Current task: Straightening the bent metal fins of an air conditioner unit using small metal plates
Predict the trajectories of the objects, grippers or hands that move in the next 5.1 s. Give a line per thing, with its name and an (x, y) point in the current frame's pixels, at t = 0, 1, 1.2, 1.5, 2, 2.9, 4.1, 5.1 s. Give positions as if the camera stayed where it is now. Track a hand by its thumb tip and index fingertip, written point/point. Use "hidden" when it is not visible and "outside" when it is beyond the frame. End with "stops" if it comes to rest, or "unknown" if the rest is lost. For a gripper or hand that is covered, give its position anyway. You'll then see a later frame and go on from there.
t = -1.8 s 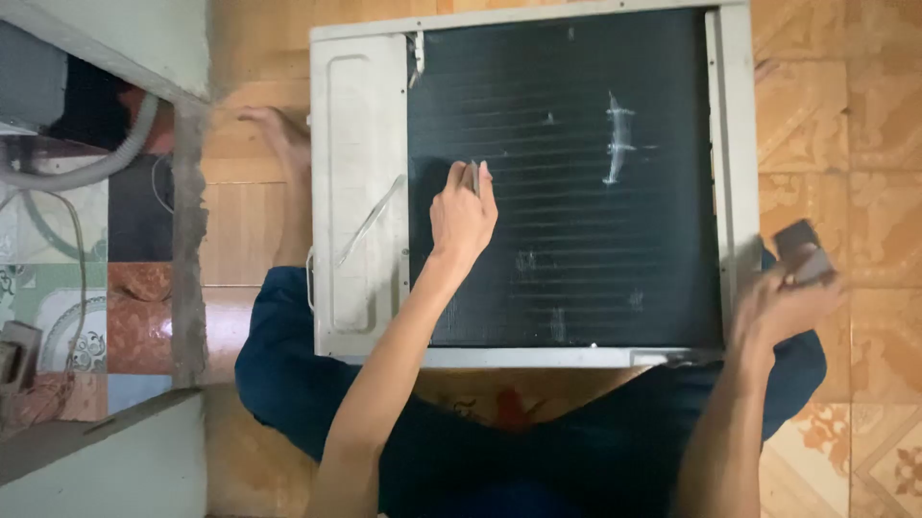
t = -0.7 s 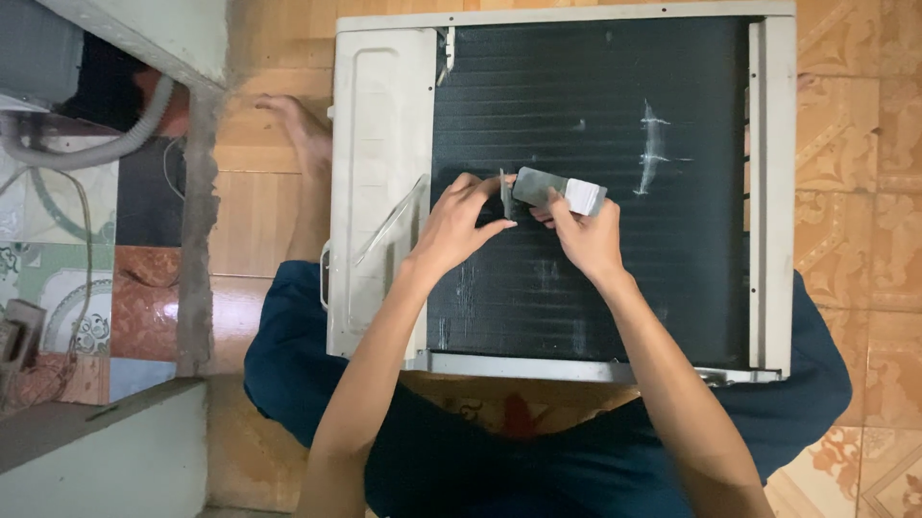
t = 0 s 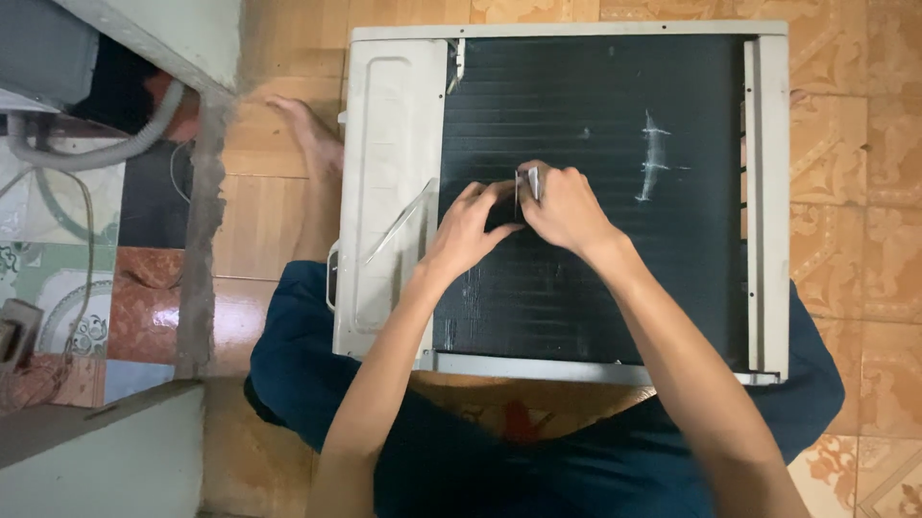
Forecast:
long grey metal plate with white label: (533, 184) (536, 170) (568, 173) (572, 199) (561, 200) (529, 184) (533, 174) (556, 191)
left hand: (517, 228)/(516, 185) (514, 230)/(509, 197) (516, 227)/(511, 195) (518, 225)/(513, 193) (519, 226)/(512, 198) (517, 227)/(511, 199) (517, 212)/(516, 157) (511, 198)/(513, 151)
right hand: (521, 186)/(517, 175) (518, 180)/(526, 187) (553, 172)/(540, 161) (552, 213)/(554, 172) (545, 216)/(541, 177) (517, 184)/(520, 185) (522, 192)/(529, 194) (541, 189)/(528, 186)

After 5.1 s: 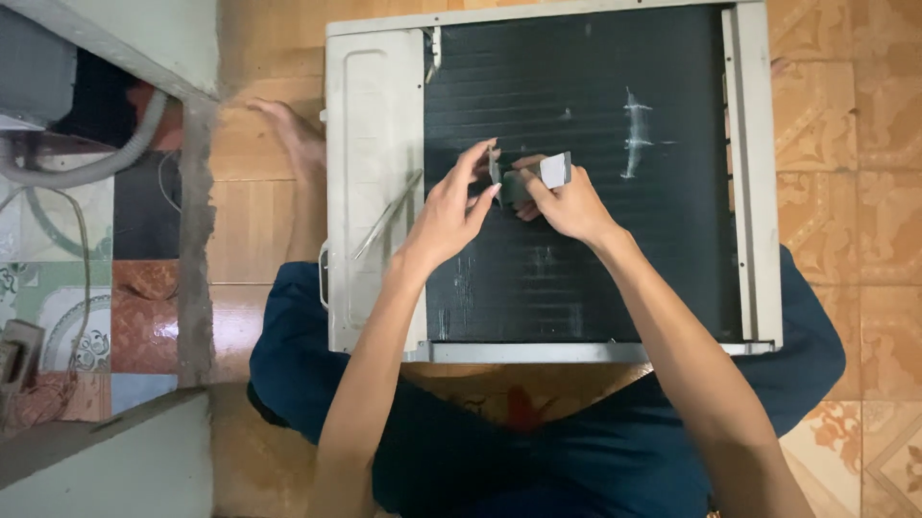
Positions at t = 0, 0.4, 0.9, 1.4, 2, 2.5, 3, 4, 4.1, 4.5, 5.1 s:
long grey metal plate with white label: (539, 177) (542, 179) (542, 168) (570, 181) (563, 185) (548, 182) (538, 181) (557, 171) (578, 166) (634, 190) (633, 193)
left hand: (494, 186)/(493, 139) (499, 194)/(499, 151) (497, 166)/(492, 195) (491, 162)/(494, 195) (497, 165)/(490, 187) (492, 165)/(494, 192) (495, 164)/(499, 188) (502, 169)/(490, 186) (502, 167)/(492, 186) (490, 166)/(487, 187) (483, 140)/(487, 170)
right hand: (524, 176)/(511, 174) (525, 184)/(511, 174) (517, 176)/(511, 183) (560, 171)/(544, 163) (549, 178)/(536, 169) (525, 182)/(513, 173) (521, 184)/(513, 174) (545, 173)/(526, 162) (565, 158)/(553, 144) (624, 179)/(618, 159) (599, 186)/(606, 166)

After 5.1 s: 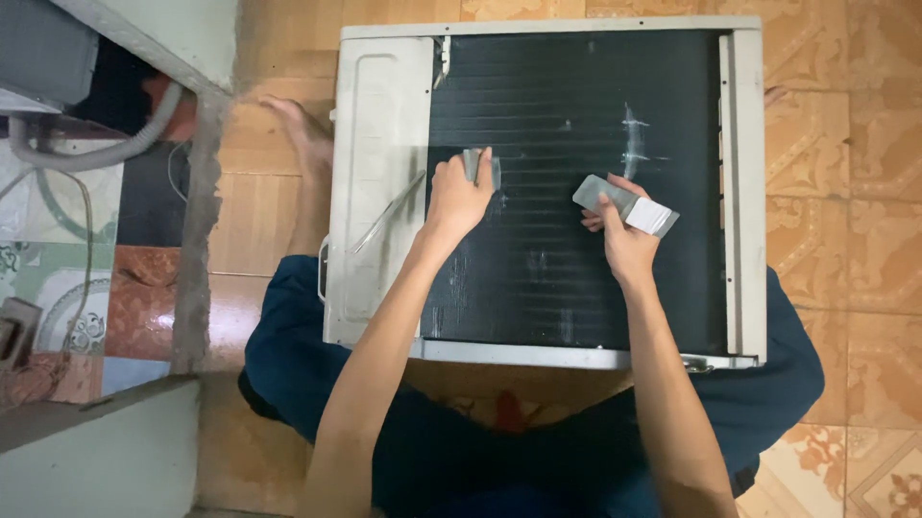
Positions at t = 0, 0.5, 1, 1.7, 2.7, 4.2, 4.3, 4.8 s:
small plain grey metal plate: (481, 168) (488, 162) (480, 168) (491, 200) (489, 193) (490, 186) stops
long grey metal plate with white label: (625, 206) (622, 202) (621, 205) (618, 212) (623, 203) (642, 150) stops
left hand: (483, 146)/(486, 176) (487, 185)/(500, 163) (489, 188)/(511, 167) (498, 200)/(489, 148) (507, 189)/(486, 151) (504, 185)/(488, 141) (503, 189)/(489, 143) (512, 184)/(492, 145)
right hand: (593, 198)/(600, 179) (584, 207)/(624, 174) (583, 208)/(622, 176) (574, 213)/(608, 182) (583, 204)/(615, 167) (640, 181)/(660, 126) (640, 176)/(663, 123) (645, 170)/(667, 119)

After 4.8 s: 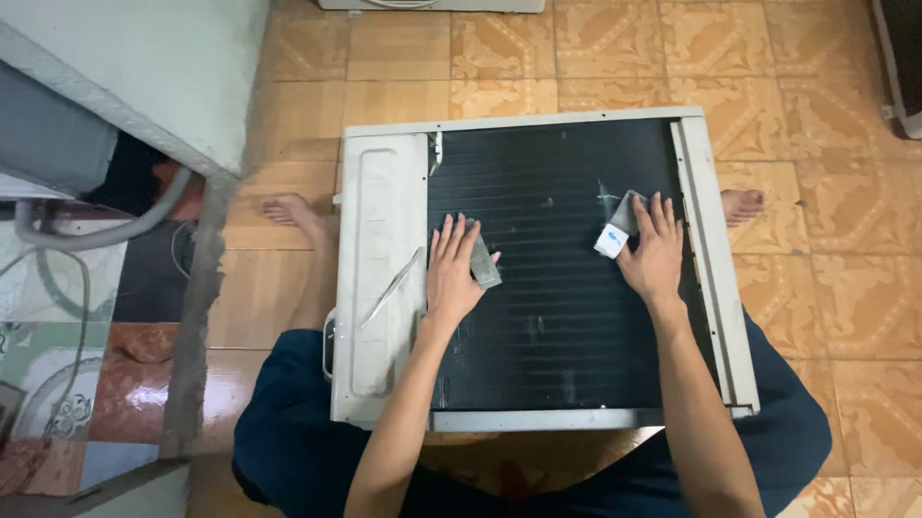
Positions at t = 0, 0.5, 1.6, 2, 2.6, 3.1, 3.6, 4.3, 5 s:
small plain grey metal plate: (483, 260) (481, 260) (481, 259) (480, 258) (479, 259) (478, 257) (479, 256) (480, 257) (458, 249)
long grey metal plate with white label: (619, 224) (619, 224) (619, 224) (623, 218) (635, 216) stops
left hand: (499, 258)/(478, 223) (498, 256)/(476, 222) (490, 259)/(477, 220) (497, 254)/(476, 222) (496, 257)/(475, 223) (475, 262)/(476, 221) (474, 263)/(477, 221) (480, 260)/(476, 222) (469, 241)/(472, 222)
right hand: (619, 240)/(633, 196) (619, 238)/(634, 195) (611, 238)/(646, 191) (627, 233)/(646, 192) (633, 230)/(652, 189) (615, 226)/(642, 187) (616, 220)/(645, 187) stops

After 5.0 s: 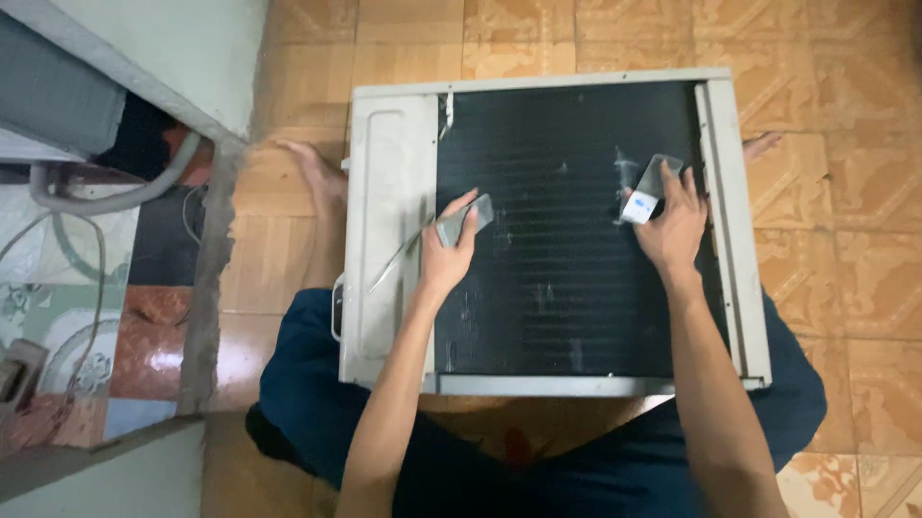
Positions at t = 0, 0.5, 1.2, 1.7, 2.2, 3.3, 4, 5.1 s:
small plain grey metal plate: (465, 220) (477, 214) (484, 193) (482, 187) (485, 181) (489, 188) stops
long grey metal plate with white label: (651, 190) (650, 190) (648, 192) (647, 191) (647, 192) (543, 197) (537, 200) (552, 199)
left hand: (476, 213)/(480, 193) (487, 213)/(495, 207) (494, 202)/(497, 196) (493, 199)/(496, 195) (491, 189)/(495, 185) (490, 200)/(488, 202) stops
right hand: (624, 193)/(662, 163) (623, 193)/(660, 164) (622, 192)/(659, 163) (620, 194)/(659, 164) (620, 194)/(658, 165) (516, 201)/(528, 233) (514, 209)/(529, 237) (535, 197)/(534, 204)

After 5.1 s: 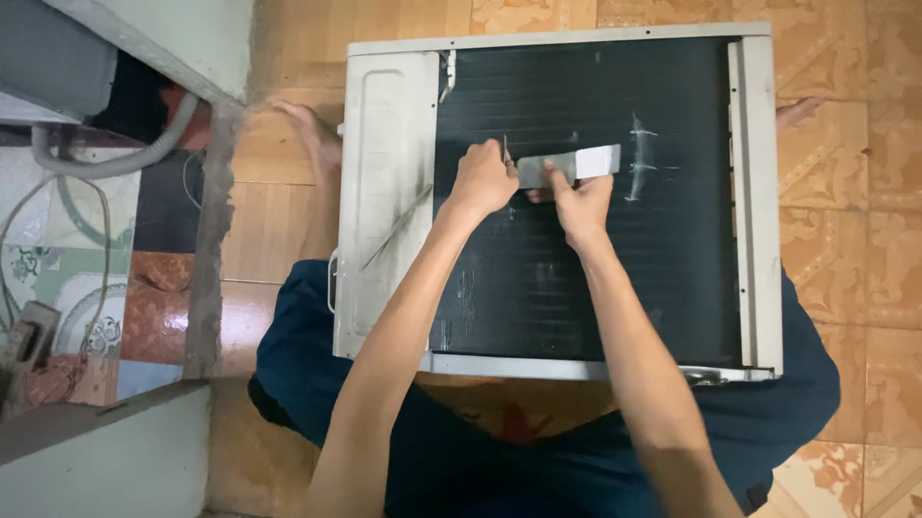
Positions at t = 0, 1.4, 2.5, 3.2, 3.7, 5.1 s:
small plain grey metal plate: (506, 152) (492, 181) (509, 163) (507, 167) (501, 170) (498, 168)
right hand: (550, 162)/(548, 170) (553, 173)/(556, 196) (548, 179)/(555, 161) (544, 182)/(545, 169) (540, 178)/(543, 160) (540, 171)/(533, 185)

